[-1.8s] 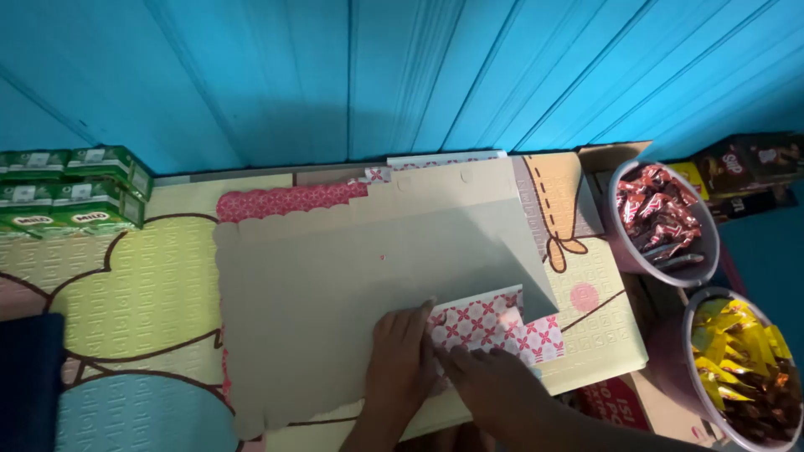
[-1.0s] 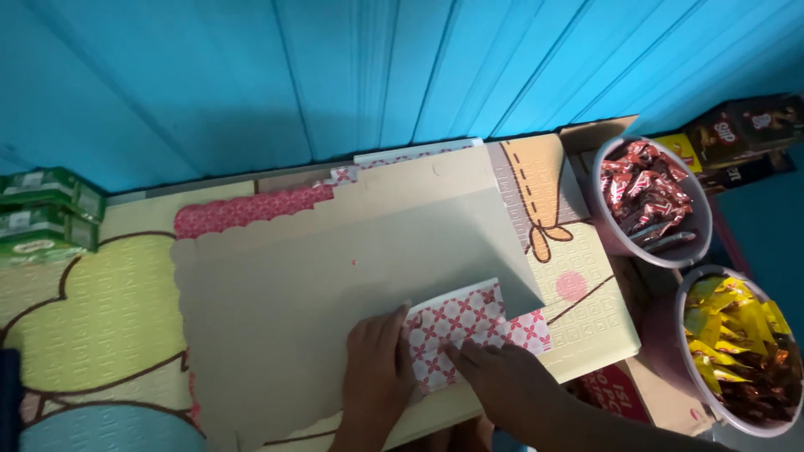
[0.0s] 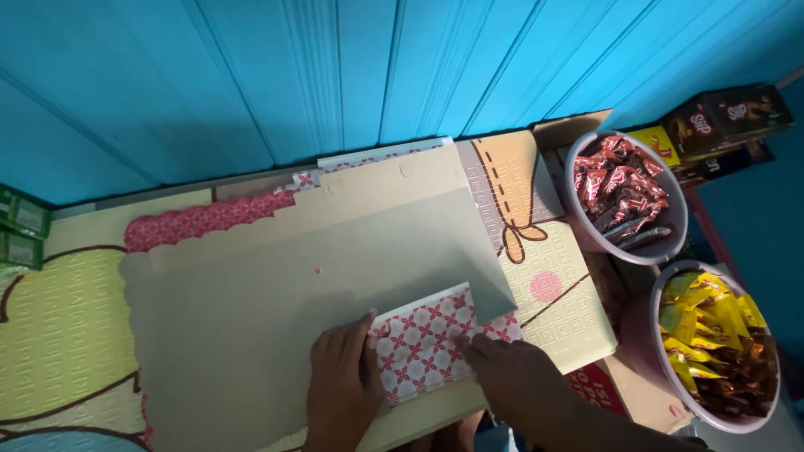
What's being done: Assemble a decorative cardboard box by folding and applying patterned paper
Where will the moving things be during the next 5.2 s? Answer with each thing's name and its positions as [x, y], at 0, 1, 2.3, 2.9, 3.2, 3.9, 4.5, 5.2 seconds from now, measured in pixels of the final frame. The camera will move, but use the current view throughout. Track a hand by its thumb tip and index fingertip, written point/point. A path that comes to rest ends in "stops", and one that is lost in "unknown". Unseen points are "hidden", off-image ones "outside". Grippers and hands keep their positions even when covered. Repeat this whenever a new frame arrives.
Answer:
patterned cardboard box blank: [314, 308] [313, 306] [433, 306] [450, 274] [442, 280] [442, 278] [450, 274] [430, 291]
left hand: [375, 347]/[372, 316] [377, 343]/[373, 315] [495, 358]/[509, 323] [514, 320]/[531, 276] [507, 319]/[527, 278] [514, 318]/[531, 272] [523, 339]/[532, 276] [504, 326]/[517, 280]
right hand: [488, 379]/[458, 337] [491, 370]/[476, 336] [530, 323]/[532, 291] [532, 361]/[528, 295] [529, 367]/[542, 299] [551, 371]/[557, 312] [537, 354]/[522, 294] [537, 330]/[534, 326]

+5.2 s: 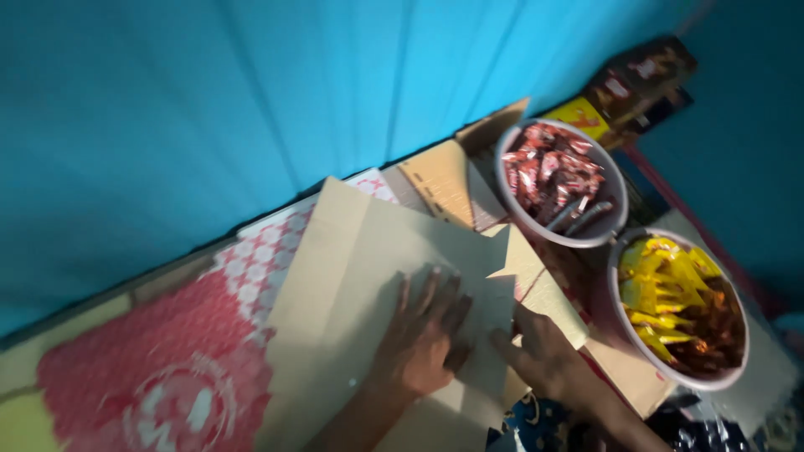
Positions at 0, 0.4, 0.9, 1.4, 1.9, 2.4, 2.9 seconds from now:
patterned cardboard box blank: [383, 333] [364, 331] [359, 362] [326, 384] [302, 417] stops
left hand: [466, 348]/[468, 298] outside/[126, 438] outside outside outside outside outside
right hand: [498, 346]/[496, 340] [481, 329]/[475, 331] [455, 369]/[447, 340] [396, 421]/[384, 397] outside/[353, 433] outside/[345, 444] outside/[345, 440]

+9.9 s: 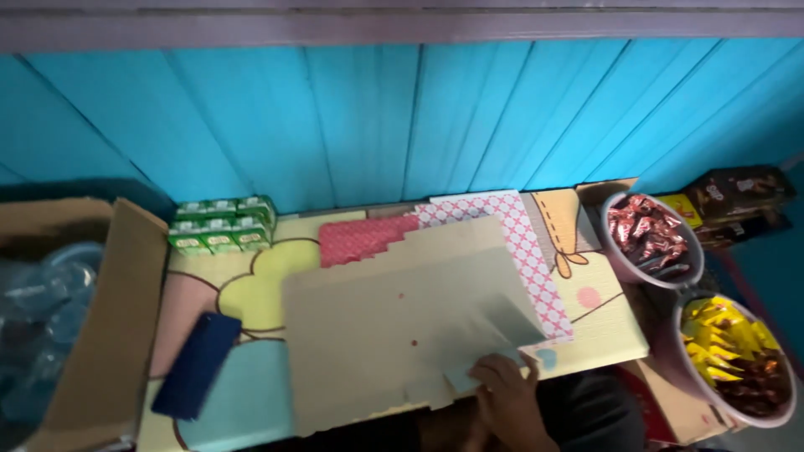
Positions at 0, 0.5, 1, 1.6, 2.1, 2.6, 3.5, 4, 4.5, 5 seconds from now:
right hand: [484, 390]/[472, 373] [477, 365]/[480, 337] [468, 383]/[464, 354] [464, 412]/[450, 370] [470, 412]/[454, 365] [479, 418]/[473, 360] [504, 393]/[495, 350] [513, 383]/[503, 345] [510, 387]/[497, 347] [495, 392]/[481, 354]

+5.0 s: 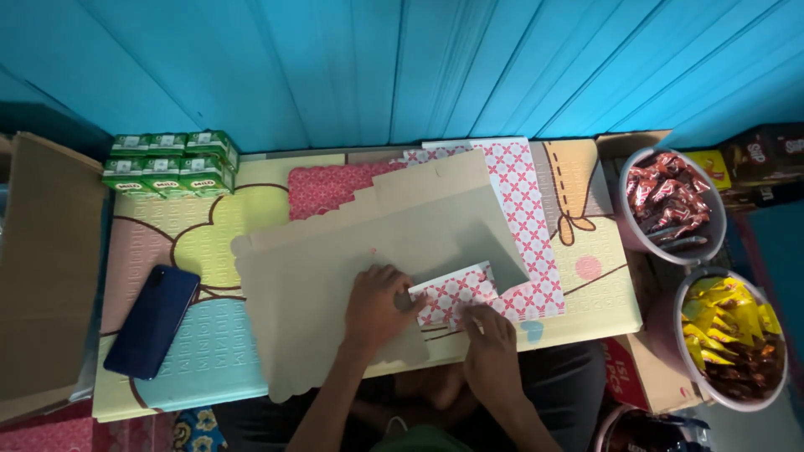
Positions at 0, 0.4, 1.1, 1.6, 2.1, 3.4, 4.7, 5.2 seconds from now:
patterned cardboard box blank: [377, 269] [376, 268] [376, 268] [377, 269] [381, 276] [383, 265] [393, 258] [391, 258]
left hand: [424, 300]/[409, 293] [423, 299]/[407, 292] [424, 301]/[408, 294] [423, 301]/[409, 295] [405, 285]/[394, 293] [391, 290]/[369, 247] [381, 277]/[373, 236] [381, 277]/[374, 236]
right hand: [471, 349]/[460, 310] [439, 375]/[440, 319] [438, 376]/[436, 319] [470, 353]/[458, 313] [447, 326]/[448, 290] [427, 383]/[458, 339] [422, 369]/[454, 325] [419, 347]/[446, 298]

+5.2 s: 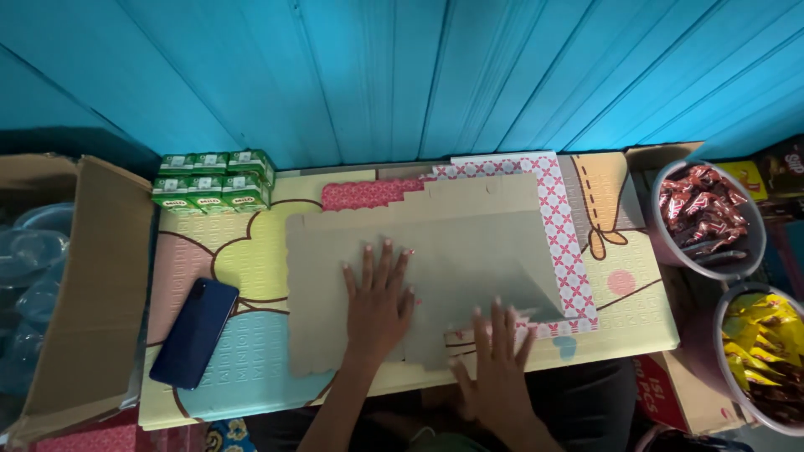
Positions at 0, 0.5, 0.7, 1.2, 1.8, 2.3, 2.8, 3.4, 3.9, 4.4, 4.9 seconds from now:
right hand: [450, 364]/[477, 314] [445, 348]/[471, 297] [449, 379]/[481, 331] [449, 354]/[473, 303] [448, 341]/[468, 293] [449, 383]/[480, 337] [450, 377]/[477, 331] [448, 357]/[472, 307] [447, 354]/[471, 304] [445, 370]/[474, 321] [446, 394]/[475, 350]

